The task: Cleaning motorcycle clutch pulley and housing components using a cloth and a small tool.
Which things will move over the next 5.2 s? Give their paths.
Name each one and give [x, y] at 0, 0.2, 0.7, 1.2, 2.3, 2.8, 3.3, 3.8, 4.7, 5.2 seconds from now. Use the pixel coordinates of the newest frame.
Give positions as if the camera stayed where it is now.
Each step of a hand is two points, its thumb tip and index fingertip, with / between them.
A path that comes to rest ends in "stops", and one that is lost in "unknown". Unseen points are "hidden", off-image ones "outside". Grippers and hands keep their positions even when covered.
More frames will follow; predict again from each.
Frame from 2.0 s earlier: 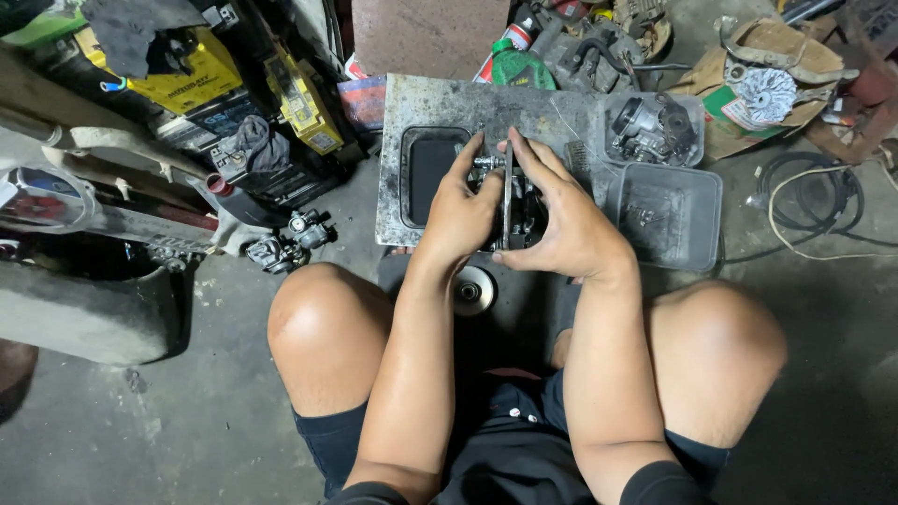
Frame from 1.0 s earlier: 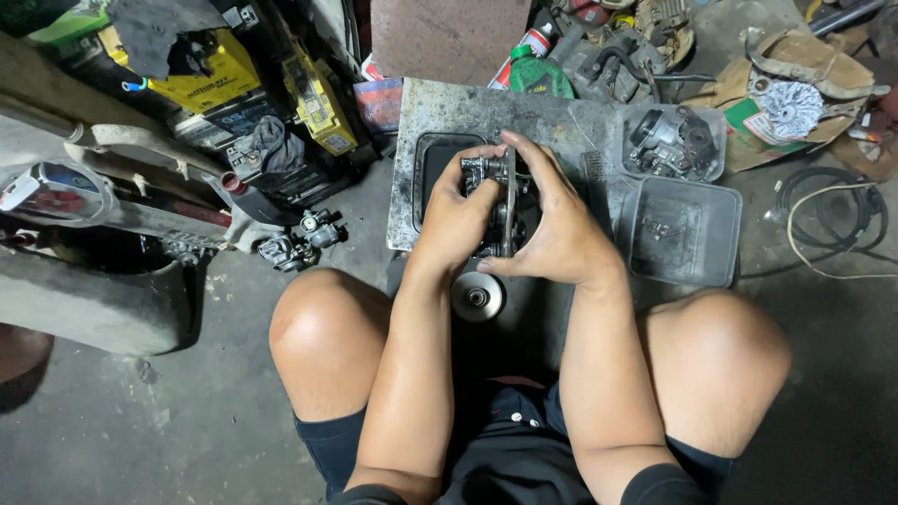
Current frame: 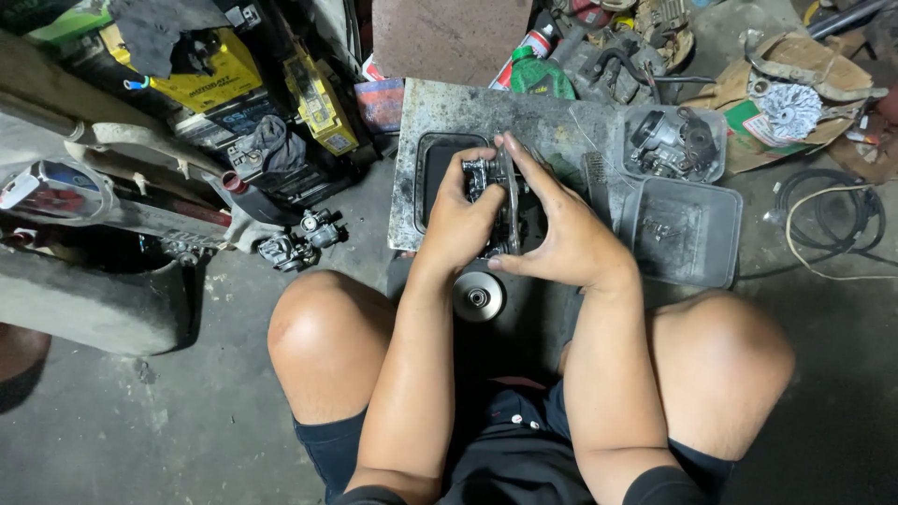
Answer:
black and silver metal housing (caliper body): [495, 194] [487, 185] [460, 167] [489, 184] [576, 175] [563, 184] [571, 189] [580, 191] stops
curved flat metal bracket: [511, 196] [503, 182] [495, 172] [516, 171] [595, 155] [591, 171] [596, 179] [599, 179] [602, 177] [599, 198]
left hand: [498, 197]/[494, 160] [483, 170]/[473, 144] [482, 168]/[450, 146] [489, 163]/[462, 133] [561, 163]/[550, 160] [602, 180]/[585, 161] [604, 176]/[581, 174] [603, 178]/[587, 181] [612, 199]/[586, 181] [625, 208]/[592, 167]
right hand: [489, 271]/[502, 138] [486, 242]/[520, 132] [501, 208]/[492, 153] [520, 199]/[515, 154] [596, 158]/[615, 123] [590, 167]/[581, 149] [609, 175]/[588, 166] [620, 182]/[593, 170] [644, 176]/[611, 159] [649, 180]/[605, 158]

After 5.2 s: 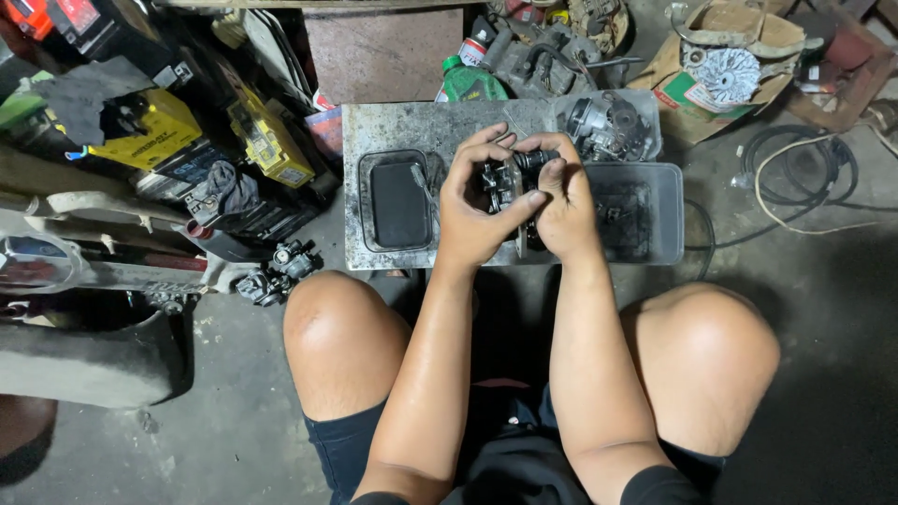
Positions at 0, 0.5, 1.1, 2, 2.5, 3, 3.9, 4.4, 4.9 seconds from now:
black and silver metal housing (caliper body): [507, 185] [502, 195] [516, 201] [478, 201] [474, 198] stops
curved flat metal bracket: [519, 189] [521, 199] [540, 205] [479, 158] [476, 160] [470, 160] stops
left hand: [543, 195]/[507, 161] [514, 211]/[494, 186] [481, 162]/[495, 139] [448, 153]/[465, 166] [447, 157]/[464, 160] [447, 157]/[458, 159] [455, 157]/[460, 158] [447, 158]/[460, 161] [437, 158]/[450, 157]
right hand: [557, 165]/[523, 152] [521, 173]/[503, 165] [582, 147]/[524, 148] [483, 168]/[494, 172] [480, 164]/[481, 170] [478, 161]/[478, 174] stops

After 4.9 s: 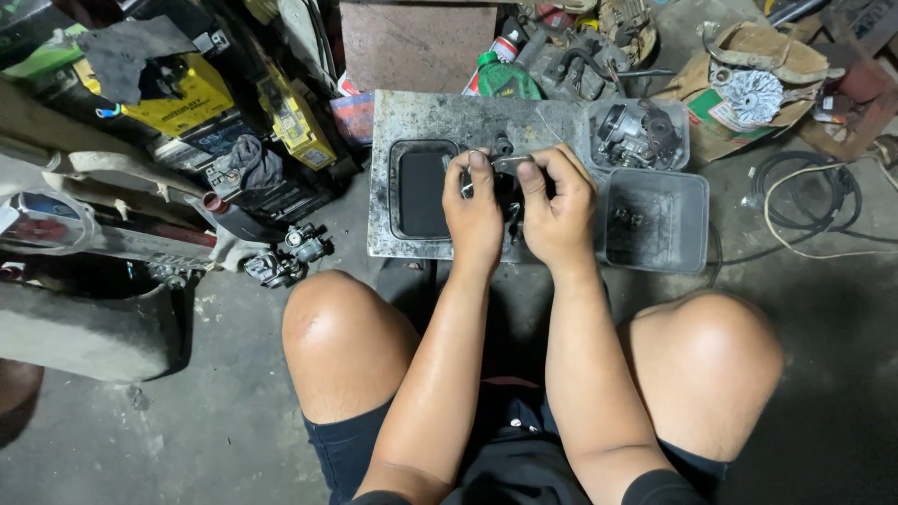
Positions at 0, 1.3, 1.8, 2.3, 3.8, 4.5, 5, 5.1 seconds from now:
black and silver metal housing (caliper body): [505, 194] [519, 188] [515, 188] [466, 174] [451, 175] [481, 204] [494, 190] [504, 190]
curved flat metal bracket: [508, 160] [632, 189] [656, 167] [587, 137] [544, 139] [547, 102] [608, 89] [641, 95]
left hand: [475, 151]/[485, 152] [444, 163]/[517, 147] [441, 162]/[522, 141] [384, 165]/[456, 138] [378, 173]/[436, 145] [448, 173]/[463, 184] [507, 171]/[492, 185] [524, 175]/[500, 187]
right hand: [522, 156]/[518, 174] [662, 152]/[657, 162] [707, 151]/[671, 159] [573, 150]/[587, 130] [556, 161]/[570, 143] [543, 133]/[546, 125] [594, 148]/[578, 109] [611, 158]/[595, 117]

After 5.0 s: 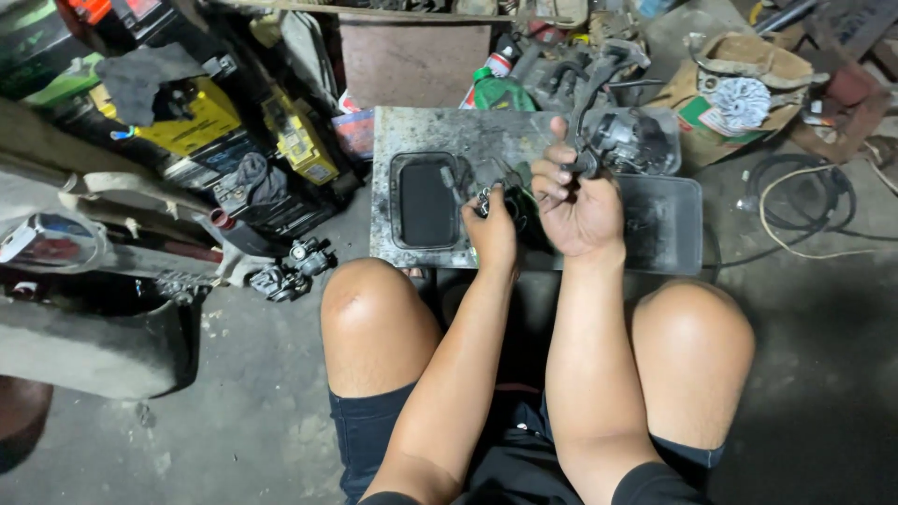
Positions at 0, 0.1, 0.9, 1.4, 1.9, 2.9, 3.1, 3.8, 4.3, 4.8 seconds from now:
black and silver metal housing (caliper body): [488, 202] [498, 202] [503, 198] [499, 186] [480, 196] [438, 185] [436, 180] [434, 181] [427, 187] [416, 185]
curved flat metal bracket: [586, 101] [619, 105] [680, 107] [578, 143] [536, 156] [513, 140] [508, 143] [515, 138] stops
dark green cloth: [521, 205] [521, 205] [521, 205] [521, 205] [521, 205] [521, 205] [521, 205] [521, 205] [521, 205] [506, 181]
left hand: [500, 183]/[487, 197] [516, 186]/[494, 199] [531, 195]/[494, 196] [442, 171]/[484, 158] [400, 188]/[475, 151] [369, 185]/[422, 153] [365, 183]/[421, 153] [359, 185]/[421, 143] [358, 191]/[415, 149] [338, 195]/[395, 147]
right hand: [577, 156]/[561, 120] [593, 164]/[575, 127] [642, 154]/[635, 116] [580, 154]/[584, 147] [540, 174]/[536, 172] [536, 149]/[532, 144] [533, 155]/[529, 149] [540, 172]/[542, 175] [522, 221]/[546, 192] [501, 194]/[528, 188]

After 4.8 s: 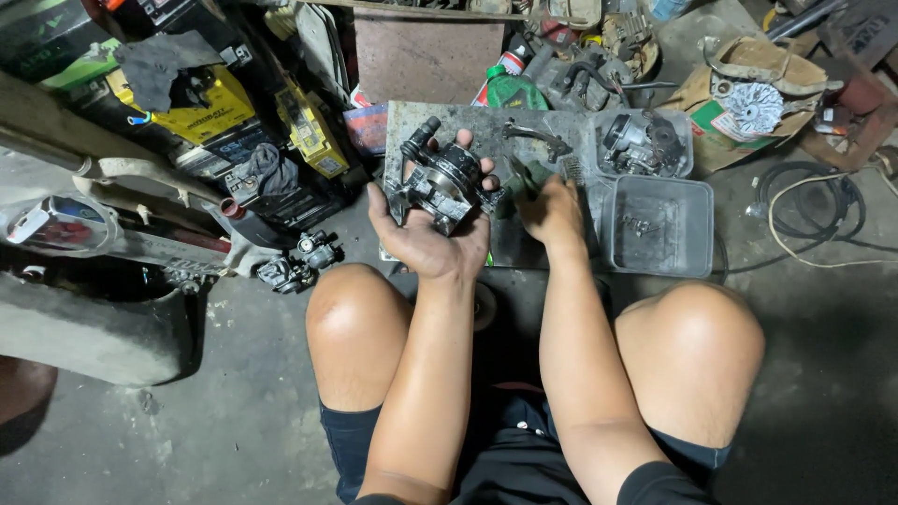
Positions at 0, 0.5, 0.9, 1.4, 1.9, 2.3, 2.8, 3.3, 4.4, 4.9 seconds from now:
black and silver metal housing (caliper body): [445, 181] [441, 175] [447, 170] [461, 164] [471, 170] [467, 173] [501, 188] [540, 200] [534, 236] [534, 236]
dark green cloth: [528, 180] [553, 200] [553, 200] [540, 190] [541, 189] [554, 189] [591, 160] [627, 144] [620, 135] [531, 146]
left hand: [366, 187]/[426, 141] [375, 184]/[430, 138] [382, 184]/[435, 140] [395, 178]/[445, 140] [399, 178]/[451, 140] [396, 178]/[449, 144] [465, 166]/[476, 164] [560, 205]/[528, 189] [562, 196]/[548, 143] [512, 156]/[489, 139]
right hand: [521, 192]/[547, 187] [494, 196]/[500, 194] [493, 204]/[501, 185] [525, 199]/[533, 178] [549, 203]/[545, 189] [574, 185]/[567, 170] [623, 161]/[630, 140] [669, 147]/[687, 127] [669, 124]/[681, 109] [571, 159]/[580, 133]

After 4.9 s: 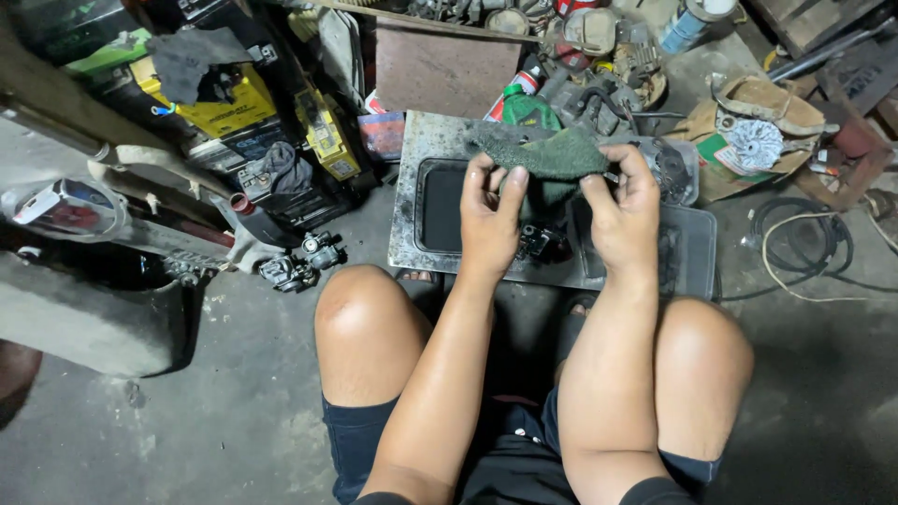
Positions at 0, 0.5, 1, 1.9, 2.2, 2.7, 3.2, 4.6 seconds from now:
dark green cloth: [544, 163] [533, 168] [548, 182] [541, 195] [549, 185] [554, 190] [580, 172] [535, 182]
left hand: [528, 171]/[505, 153] [517, 179]/[481, 135] [539, 196]/[509, 141] [467, 162]/[459, 144] [474, 170]/[460, 139] [456, 146]/[465, 125] [491, 188]/[505, 169] [525, 185]/[497, 128]
right hand: [583, 178]/[594, 154] [557, 192]/[568, 181] [561, 171]/[589, 159] [621, 158]/[622, 132] [605, 168]/[629, 112] [636, 158]/[650, 133] [645, 151]/[667, 106] [575, 201]/[595, 180]

